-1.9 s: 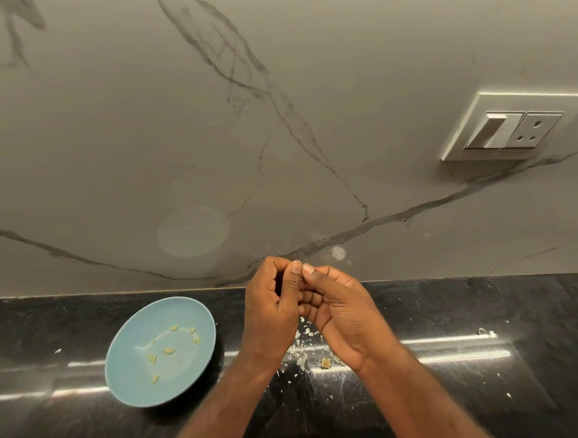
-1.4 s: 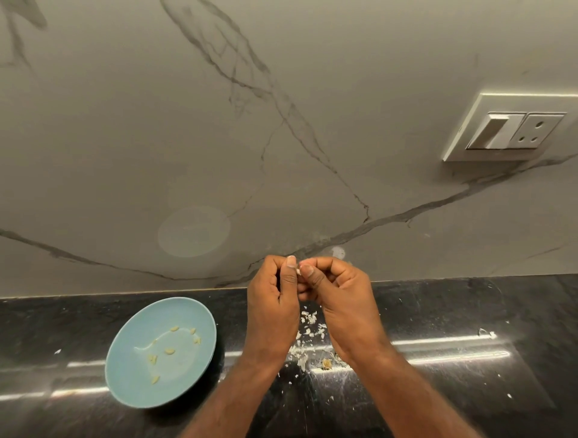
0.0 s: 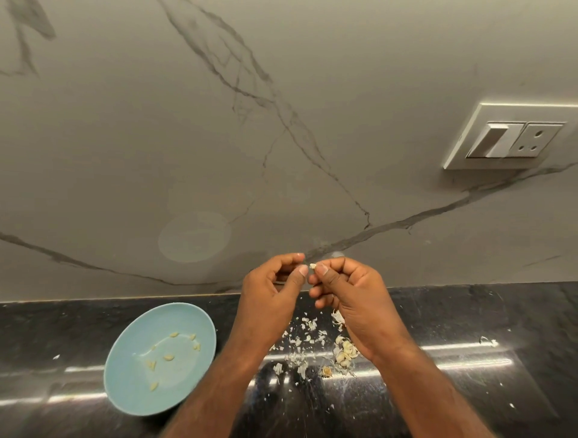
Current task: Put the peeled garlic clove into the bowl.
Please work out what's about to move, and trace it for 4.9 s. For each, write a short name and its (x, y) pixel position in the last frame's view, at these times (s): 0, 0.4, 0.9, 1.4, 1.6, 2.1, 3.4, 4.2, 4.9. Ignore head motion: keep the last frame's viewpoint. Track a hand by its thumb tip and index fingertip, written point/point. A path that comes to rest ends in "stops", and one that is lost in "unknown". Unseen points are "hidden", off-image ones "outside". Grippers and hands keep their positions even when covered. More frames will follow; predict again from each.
small garlic clove: (312, 266) (312, 264) (307, 270) (314, 267) (313, 266) (313, 264) (320, 291) hidden hidden
left hand: (303, 268)/(306, 253) (314, 270)/(315, 271) (304, 268)/(307, 275) (298, 268)/(300, 272) (289, 270)/(299, 258) (303, 280)/(291, 238) (281, 288)/(290, 291) (261, 353)/(266, 346) (257, 345)/(260, 352)
right hand: (317, 269)/(311, 271) (319, 268)/(314, 267) (309, 275)/(305, 270) (320, 270)/(310, 273) (319, 269)/(310, 275) (319, 267)/(311, 273) (321, 286)/(317, 294) (319, 338)/(315, 331) (269, 319)/(265, 319)

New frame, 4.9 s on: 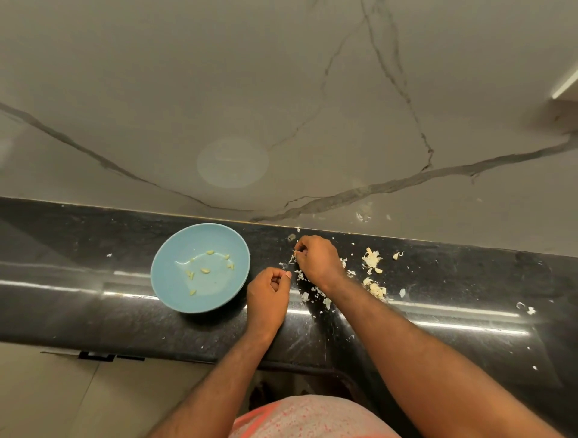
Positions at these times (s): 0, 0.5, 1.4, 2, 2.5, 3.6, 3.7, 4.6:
bunch of unpeeled garlic cloves: (376, 289) (376, 289) (376, 289) (376, 289) (370, 287) (346, 278) (346, 278) (349, 269)
left hand: (288, 273)/(290, 279) (292, 259)/(293, 252) (297, 258)/(301, 261) (286, 274)/(297, 273) (348, 294)/(340, 272) (340, 274)/(341, 263) (338, 274)/(336, 269) (329, 266)/(336, 260)
right hand: (300, 252)/(296, 252) (303, 250)/(306, 245) (311, 226)/(299, 228) (297, 245)/(289, 238) (357, 291)/(363, 278) (344, 288)/(346, 284) (343, 285)/(344, 276) (354, 273)/(350, 267)

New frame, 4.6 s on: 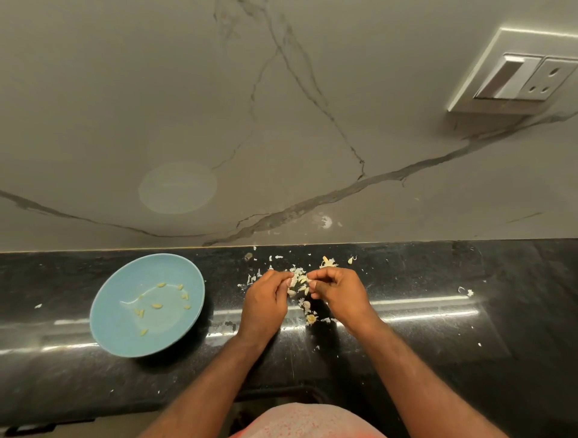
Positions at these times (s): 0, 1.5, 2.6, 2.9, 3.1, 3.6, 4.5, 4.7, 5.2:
pale garlic clove: (306, 278) (307, 229) (302, 236) (303, 237) (304, 236) (303, 237) (296, 242) (298, 237) (307, 242)
left hand: (286, 280)/(293, 273) (306, 235)/(307, 230) (301, 239)/(303, 231) (298, 239)/(300, 233) (298, 239)/(302, 236) (298, 239)/(299, 241) (293, 243)/(295, 245) (290, 236)/(293, 241) (304, 245)/(305, 237)
right hand: (312, 284)/(307, 279) (309, 231)/(306, 232) (306, 233)/(300, 229) (304, 242)/(305, 229) (304, 241)/(307, 230) (317, 227)/(316, 235) (300, 247)/(300, 232) (309, 244)/(308, 231) (306, 245)/(307, 238)

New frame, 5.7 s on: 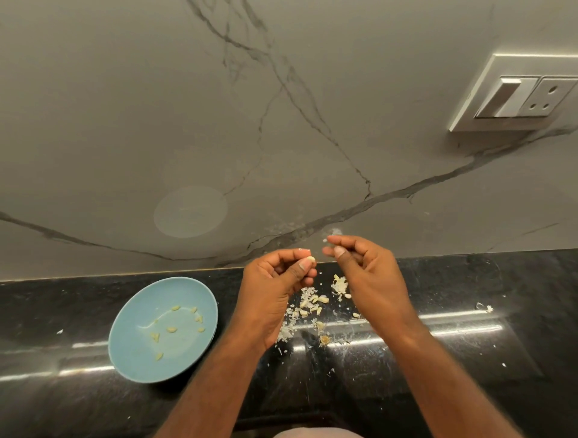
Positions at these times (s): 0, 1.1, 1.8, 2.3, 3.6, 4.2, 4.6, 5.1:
left hand: (310, 266)/(310, 254) (304, 250)/(312, 248) (313, 268)/(318, 260) (311, 270)/(319, 261) (307, 257)/(309, 255) (310, 259)/(312, 260) (317, 260)/(320, 259) (314, 254)/(319, 255)
right hand: (333, 251)/(326, 237) (318, 257)/(314, 252) (316, 265)/(314, 272) (309, 269)/(313, 276) (313, 262)/(314, 254) (316, 263)/(313, 259) (320, 262)/(318, 265) (313, 258)/(316, 264)

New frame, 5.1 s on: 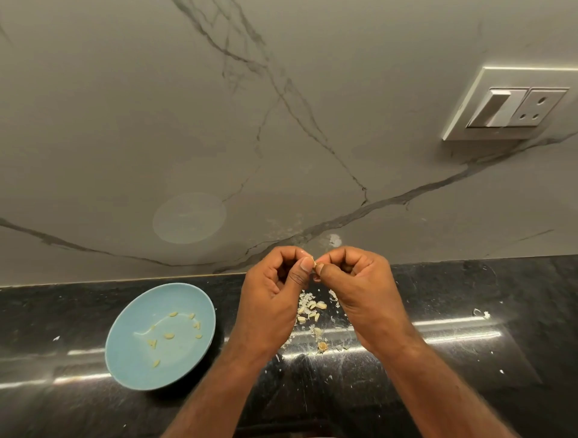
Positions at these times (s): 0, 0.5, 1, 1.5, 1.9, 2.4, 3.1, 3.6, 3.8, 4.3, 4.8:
pale garlic clove: (314, 265) (312, 261) (319, 268) (313, 261) (319, 263) (317, 261) (316, 262) (301, 263) (300, 260) (307, 258) (313, 258)
left hand: (311, 260)/(316, 261) (306, 261)/(311, 253) (315, 268)/(320, 264) (310, 260)/(312, 253) (314, 264)/(322, 257) (312, 262)/(319, 254) (310, 263)/(318, 254) (298, 257)/(306, 254) (297, 256)/(306, 252) (301, 256)/(308, 253) (307, 257)/(316, 251)
right hand: (310, 264)/(312, 270) (314, 266)/(312, 267) (319, 258)/(321, 262) (321, 263)/(317, 258) (317, 265)/(316, 269) (314, 263)/(316, 270) (310, 263)/(316, 270) (337, 241)/(331, 259) (328, 252)/(330, 252) (309, 260)/(308, 260) (316, 258)/(314, 250)

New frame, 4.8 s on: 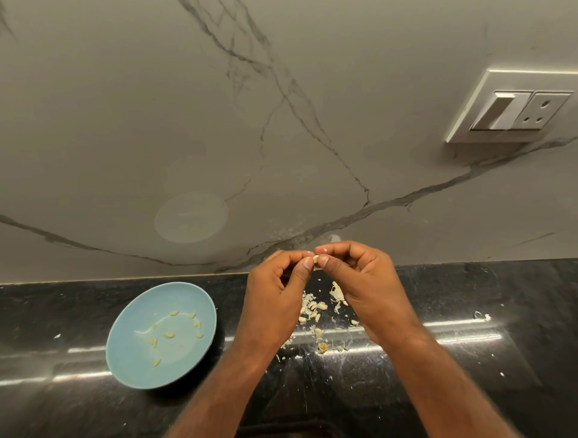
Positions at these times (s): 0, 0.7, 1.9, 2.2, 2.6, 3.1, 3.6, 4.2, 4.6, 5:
pale garlic clove: (315, 259) (316, 264) (315, 269) (298, 274) (277, 289) (220, 303) (193, 322) (187, 344) stops
left hand: (309, 259)/(318, 252) (314, 265)/(320, 255) (292, 260)/(297, 271) (287, 288)/(283, 285) (271, 289)/(259, 277) (260, 316)/(274, 321) (261, 332)/(263, 339) (287, 305)/(284, 306) (300, 293)/(315, 286) (353, 292)/(350, 268)
right hand: (318, 260)/(316, 251) (319, 263)/(319, 257) (317, 277)/(312, 258) (298, 283)/(301, 272) (277, 297)/(277, 290) (223, 305)/(218, 302) (189, 312)/(183, 318) (310, 286)/(303, 278) (317, 300)/(300, 276) (361, 258)/(330, 263)

